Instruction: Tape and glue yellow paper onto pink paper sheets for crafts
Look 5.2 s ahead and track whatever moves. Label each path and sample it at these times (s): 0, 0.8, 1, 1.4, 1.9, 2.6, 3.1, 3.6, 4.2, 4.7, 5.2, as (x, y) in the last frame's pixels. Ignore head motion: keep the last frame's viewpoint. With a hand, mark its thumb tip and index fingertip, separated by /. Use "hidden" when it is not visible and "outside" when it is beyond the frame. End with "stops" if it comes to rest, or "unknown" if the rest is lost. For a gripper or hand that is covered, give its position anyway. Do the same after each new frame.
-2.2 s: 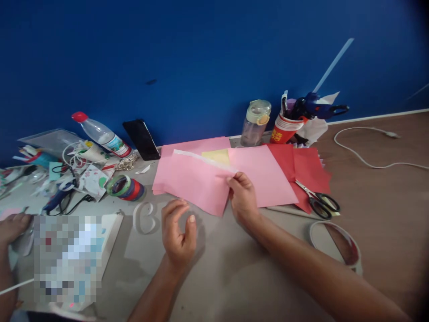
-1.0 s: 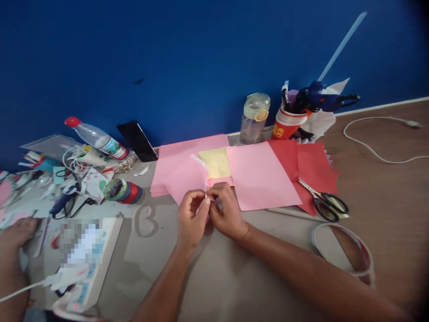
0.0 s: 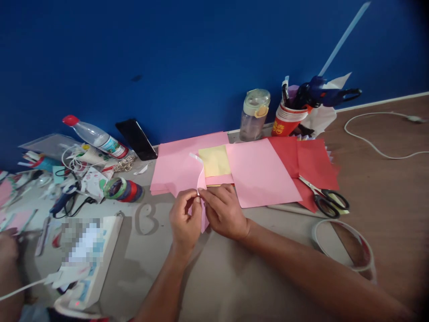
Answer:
pink paper sheet with taped edge: (186, 181) (181, 181) (182, 181) (181, 181) (179, 181) (172, 195) (172, 201) stops
white tape backing strip: (201, 165) (200, 166) (200, 167) (199, 167) (197, 168) (187, 173) (186, 180) stops
left hand: (196, 198)/(199, 195) (198, 198)/(203, 193) (198, 198)/(203, 193) (198, 197)/(205, 193) (197, 196)/(201, 188) (200, 197)/(202, 190) (201, 199)/(206, 193) stops
right hand: (209, 202)/(195, 188) (208, 203)/(197, 187) (208, 203)/(197, 188) (206, 200)/(196, 187) (206, 203)/(195, 191) (209, 198)/(204, 201) (208, 197)/(203, 197) stops

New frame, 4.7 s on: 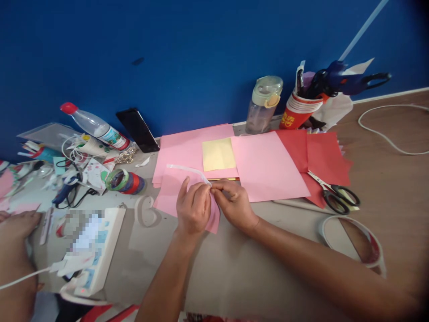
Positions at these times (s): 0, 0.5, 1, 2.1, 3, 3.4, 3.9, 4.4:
pink paper sheet with taped edge: (176, 194) (175, 195) (176, 195) (175, 199) (173, 203) (196, 204) (191, 203) (174, 206)
white tape backing strip: (190, 169) (191, 170) (191, 170) (192, 173) (185, 175) (185, 180) (187, 178) (176, 174)
left hand: (205, 192)/(213, 187) (206, 192)/(214, 187) (204, 192)/(211, 188) (201, 191)/(207, 191) (199, 190)/(204, 191) (186, 185)/(187, 186) (200, 194)/(199, 183) (204, 189)/(213, 183)
right hand: (214, 189)/(206, 190) (214, 188)/(206, 190) (214, 189)/(206, 191) (219, 184)/(215, 187) (215, 188)/(210, 192) (218, 181)/(218, 184) (217, 182)/(217, 184) (214, 184)/(212, 186)

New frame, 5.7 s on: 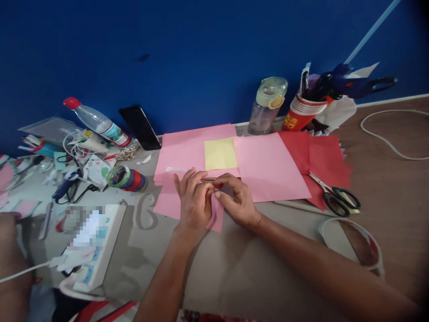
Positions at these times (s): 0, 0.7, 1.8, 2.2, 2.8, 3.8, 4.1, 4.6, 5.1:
white tape backing strip: (179, 169) (174, 172) (171, 174) (171, 174) (170, 175) (170, 175) (170, 175) (170, 175) (182, 173)
left hand: (208, 189)/(213, 190) (208, 188)/(212, 191) (208, 189)/(213, 192) (209, 189)/(212, 192) (207, 189)/(211, 192) (206, 189)/(211, 191) (207, 190)/(212, 191) (206, 189)/(211, 191) (209, 192)/(212, 176)
right hand: (216, 192)/(214, 188) (216, 188)/(216, 192) (217, 189)/(218, 193) (223, 182)/(220, 184) (221, 187)/(215, 186) (216, 190)/(214, 190) (217, 191)/(216, 192) (218, 188)/(219, 186) (220, 183)/(222, 188)

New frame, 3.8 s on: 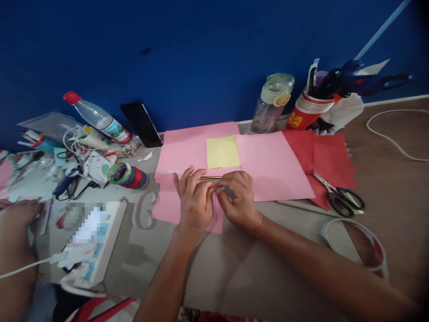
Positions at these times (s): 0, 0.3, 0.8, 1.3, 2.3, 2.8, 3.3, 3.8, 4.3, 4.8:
pink paper sheet with taped edge: (175, 203) (176, 203) (175, 203) (180, 199) (199, 191) (208, 206) (218, 233) (220, 232) (217, 237) (221, 254)
white tape backing strip: (172, 173) (173, 173) (172, 173) (185, 170) (180, 172) (171, 187) (176, 205) (180, 202) (180, 202) (184, 206)
left hand: (209, 187)/(214, 189) (210, 188)/(215, 190) (209, 187)/(213, 189) (212, 190)/(215, 174) (171, 175)/(171, 175) (158, 195)/(156, 199) (166, 206)/(165, 208) (169, 203)/(169, 205) stops
right hand: (219, 188)/(217, 189) (219, 189)/(219, 191) (221, 187)/(222, 184) (223, 181)/(225, 187) (233, 170)/(234, 175) (240, 164)/(241, 170) (243, 175)/(240, 174) (239, 183)/(233, 188) (246, 195)/(238, 196) (261, 221)/(263, 224)

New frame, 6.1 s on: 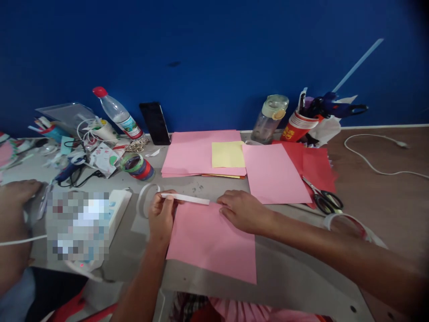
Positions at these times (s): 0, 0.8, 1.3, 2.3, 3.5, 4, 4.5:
pink paper sheet with taped edge: (213, 240) (218, 239) (239, 250) stops
white tape backing strip: (186, 199) (190, 199) (191, 198) (192, 200) (197, 203) stops
right hand: (223, 208)/(220, 210) (231, 208)/(221, 200) (240, 191)/(235, 185) (208, 263)/(203, 228) (151, 224)/(143, 264) (199, 208)/(199, 213) (230, 167)/(228, 156)

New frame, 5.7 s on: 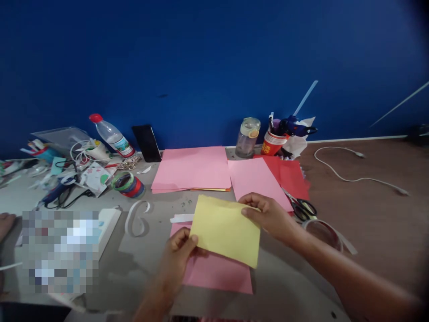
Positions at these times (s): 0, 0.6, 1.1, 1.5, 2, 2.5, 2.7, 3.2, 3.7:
yellow paper: (225, 230) (252, 261) (240, 259) (235, 249) (229, 244) (227, 239) (227, 238) (230, 242) (225, 242)
left hand: (196, 233)/(197, 242) (195, 271)/(200, 278) (208, 241)/(210, 228) (204, 235)/(207, 220) (201, 233)/(208, 230) (200, 232)/(209, 226) (201, 231)/(211, 225) (200, 241)/(209, 232) (195, 236)/(206, 230)
right hand: (241, 211)/(237, 208) (258, 229)/(258, 238) (248, 229)/(248, 237) (248, 224)/(244, 222) (252, 224)/(251, 216) (254, 224)/(247, 223) (255, 224)/(252, 218) (257, 228)/(252, 219) (249, 231)/(246, 238)

